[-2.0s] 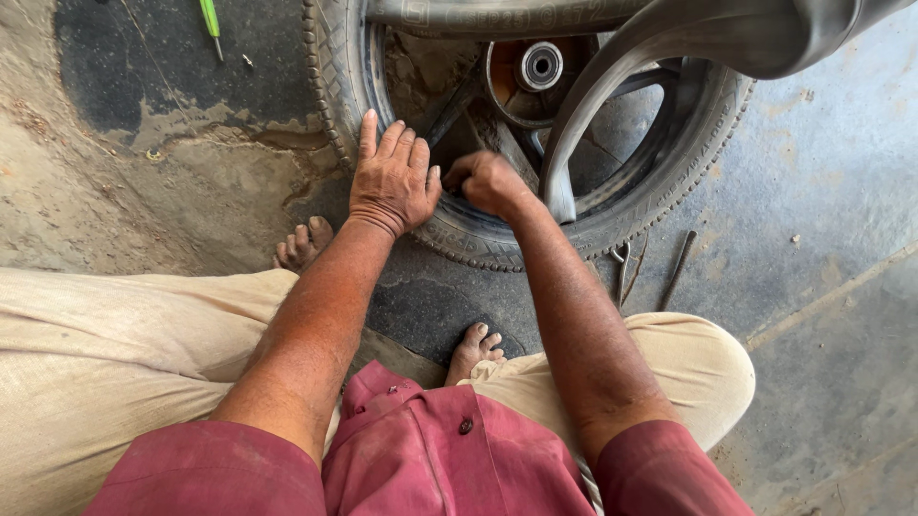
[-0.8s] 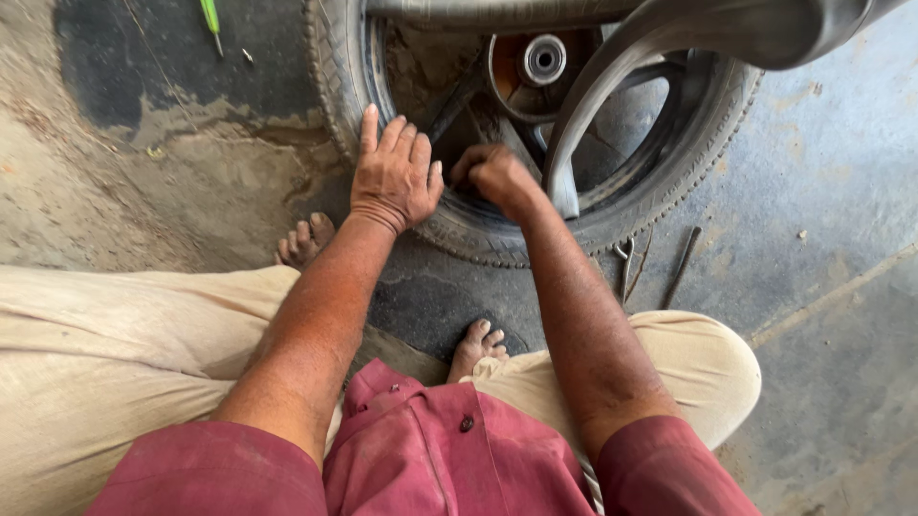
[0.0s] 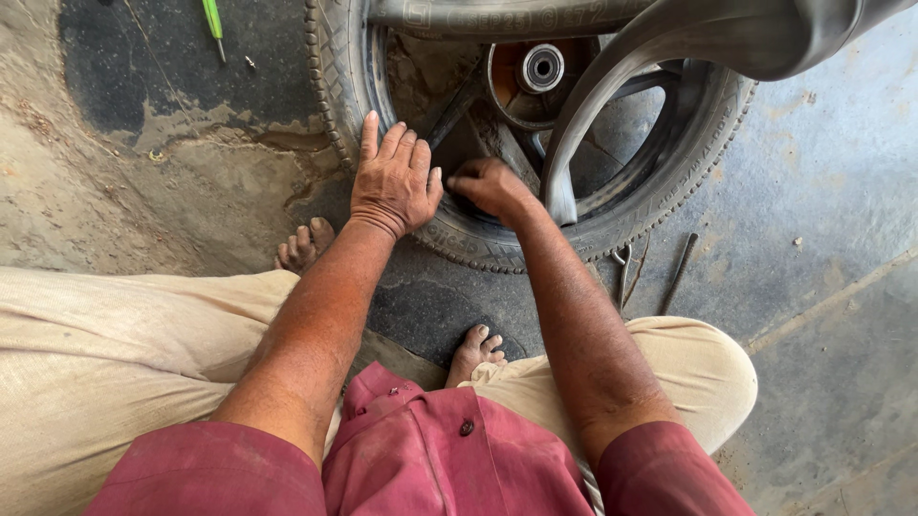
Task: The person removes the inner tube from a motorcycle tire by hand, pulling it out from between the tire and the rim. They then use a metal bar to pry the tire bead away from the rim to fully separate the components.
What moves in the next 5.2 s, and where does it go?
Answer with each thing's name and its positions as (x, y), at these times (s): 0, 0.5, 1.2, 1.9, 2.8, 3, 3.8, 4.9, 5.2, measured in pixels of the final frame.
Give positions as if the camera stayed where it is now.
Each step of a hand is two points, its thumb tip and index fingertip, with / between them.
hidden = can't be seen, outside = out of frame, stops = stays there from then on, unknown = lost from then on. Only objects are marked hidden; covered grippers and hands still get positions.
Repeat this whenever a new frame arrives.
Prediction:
right hand: (451, 182)/(459, 171) (455, 184)/(455, 169) (449, 180)/(463, 173) (451, 184)/(453, 176) (483, 171)/(480, 160) (474, 190)/(460, 183) (465, 194)/(455, 185) (537, 204)/(534, 193) (457, 47)/outside

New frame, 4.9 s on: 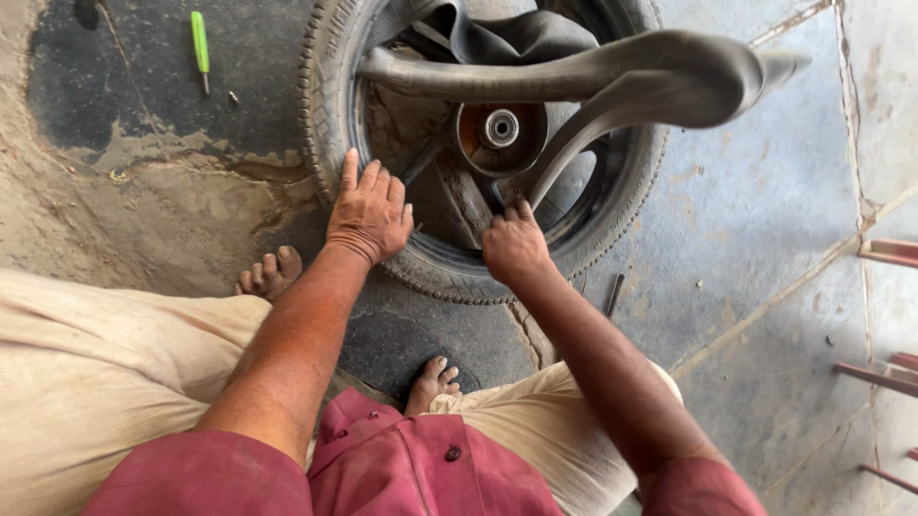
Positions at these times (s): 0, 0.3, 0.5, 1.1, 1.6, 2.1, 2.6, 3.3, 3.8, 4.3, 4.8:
motorcycle wheel with black tire: (491, 128) (485, 128) (486, 119) (484, 112) (489, 111) (489, 121) (492, 111) (499, 121) (494, 122) (514, 127) (502, 127)
gray rubber inner tube: (617, 79) (617, 79) (587, 64) (539, 54) (528, 93) (538, 92) (509, 116) (545, 97) (545, 97) (543, 115) (533, 116)
left hand: (409, 208)/(392, 178) (408, 208)/(390, 177) (407, 206)/(388, 176) (408, 204)/(391, 179) (404, 199)/(391, 173) (406, 200)/(392, 179) (392, 178)/(384, 157) (369, 134)/(312, 80) (360, 139)/(308, 73) (361, 132)/(316, 62) (354, 125)/(306, 56)
right hand: (500, 244)/(496, 234) (434, 109)/(431, 66) (437, 91)/(435, 39) (404, 123)/(410, 127) (434, 230)/(438, 245) (595, 145)/(582, 139) (503, 212)/(513, 188) (468, 223)/(464, 189) (440, 208)/(431, 169) (384, 58)/(408, 28) (390, 43)/(401, 36)

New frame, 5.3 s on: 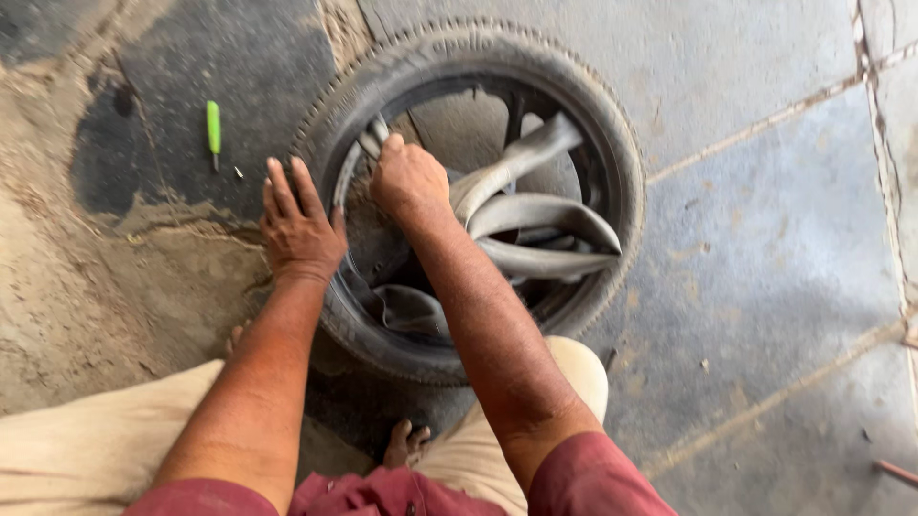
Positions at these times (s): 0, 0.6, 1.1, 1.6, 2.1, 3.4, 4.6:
motorcycle wheel with black tire: (468, 202) (456, 203) (471, 203) (514, 232) (498, 229) (451, 185) (469, 210)
gray rubber inner tube: (502, 215) (495, 220) (541, 255) (594, 335) (552, 336) stops
left hand: (341, 210)/(294, 163) (335, 207)/(289, 158) (343, 218)/(285, 171) (403, 365)/(375, 351) (378, 368)/(392, 281) (392, 385)/(415, 305) (394, 348)/(412, 329)
right hand: (390, 163)/(397, 161) (438, 237)/(451, 237) (435, 282)/(456, 248) (468, 328)/(481, 302) (428, 359)/(437, 315) (425, 372)/(432, 316) (424, 379)/(435, 330)

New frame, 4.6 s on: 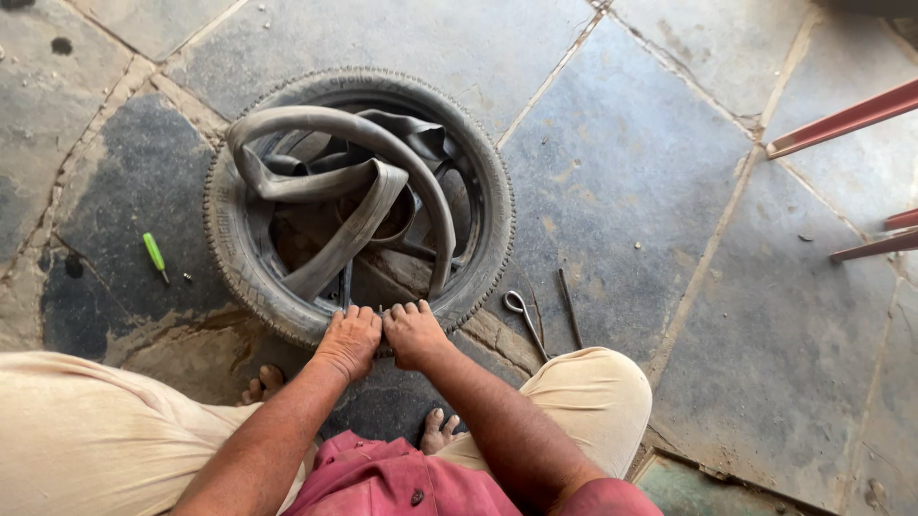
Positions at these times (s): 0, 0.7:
motorcycle wheel with black tire: (361, 211) (349, 246)
left hand: (365, 347)/(372, 325) (354, 399)/(362, 349)
right hand: (401, 359)/(389, 315) (389, 400)/(388, 352)

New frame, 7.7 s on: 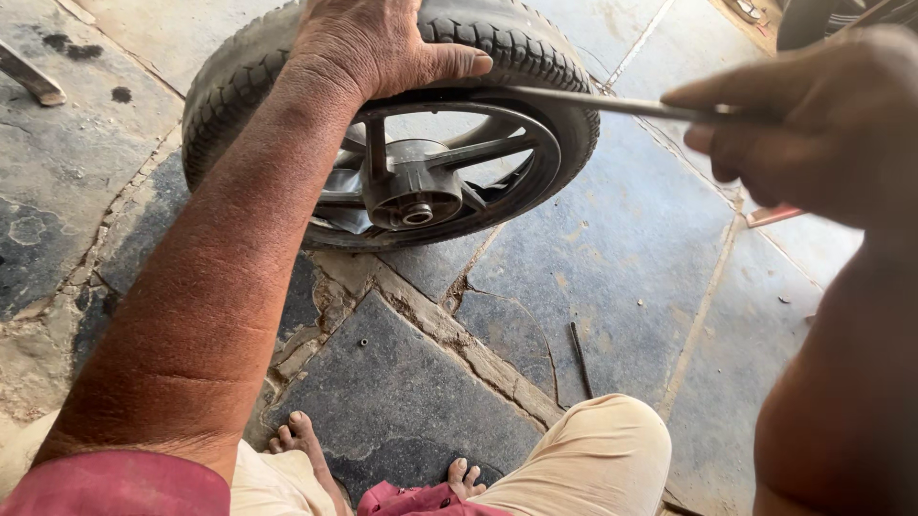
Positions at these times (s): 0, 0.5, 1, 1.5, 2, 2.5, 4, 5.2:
motorcycle wheel with black tire: hidden (398, 137) (396, 134) (401, 135) (404, 137) (396, 135) (399, 146) (374, 152)
metal tire lever with loop handle: (638, 107) (585, 186) (499, 203) (567, 210) (544, 204) (559, 200) (644, 269) (520, 338)
right hand: (705, 144)/(686, 109) (627, 246)/(625, 212) (504, 281)/(507, 270) (600, 296)/(595, 273) (586, 286)/(583, 270) (627, 301)/(624, 257) (664, 303)/(658, 298) (532, 180)/(552, 144)

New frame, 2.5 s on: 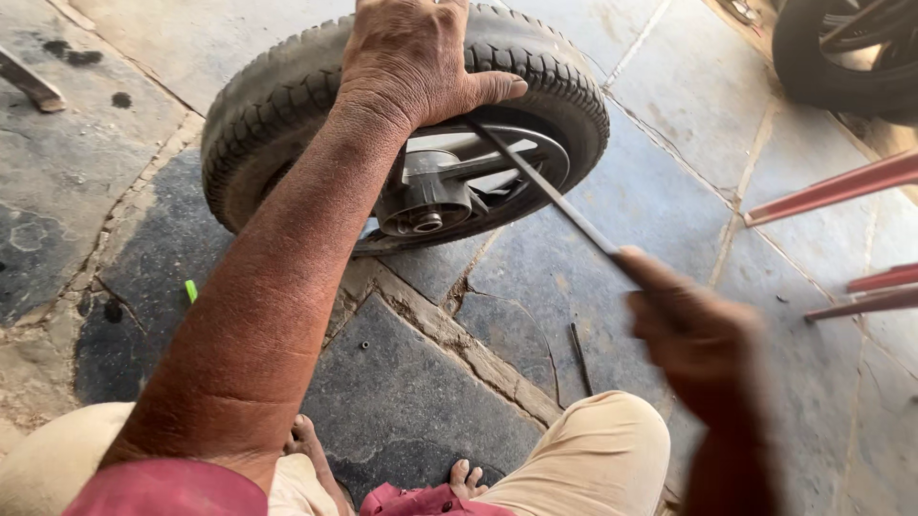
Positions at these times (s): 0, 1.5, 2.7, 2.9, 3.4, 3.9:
motorcycle wheel with black tire: (407, 140) (409, 151) (389, 157) (345, 157) (388, 217) (422, 234)
metal tire lever with loop handle: (567, 209) (641, 277) (528, 344) stops
left hand: (514, 96)/(453, 7) (517, 112)/(454, 27) (395, 81)/(380, 58) (313, 101)/(284, 83) (468, 206)/(429, 161) (436, 210)/(375, 164)
right hand: (631, 310)/(630, 267) (661, 312)/(654, 306) (545, 190)/(563, 155) (528, 119)/(519, 85) (633, 166)/(601, 154) (555, 354)/(505, 355)

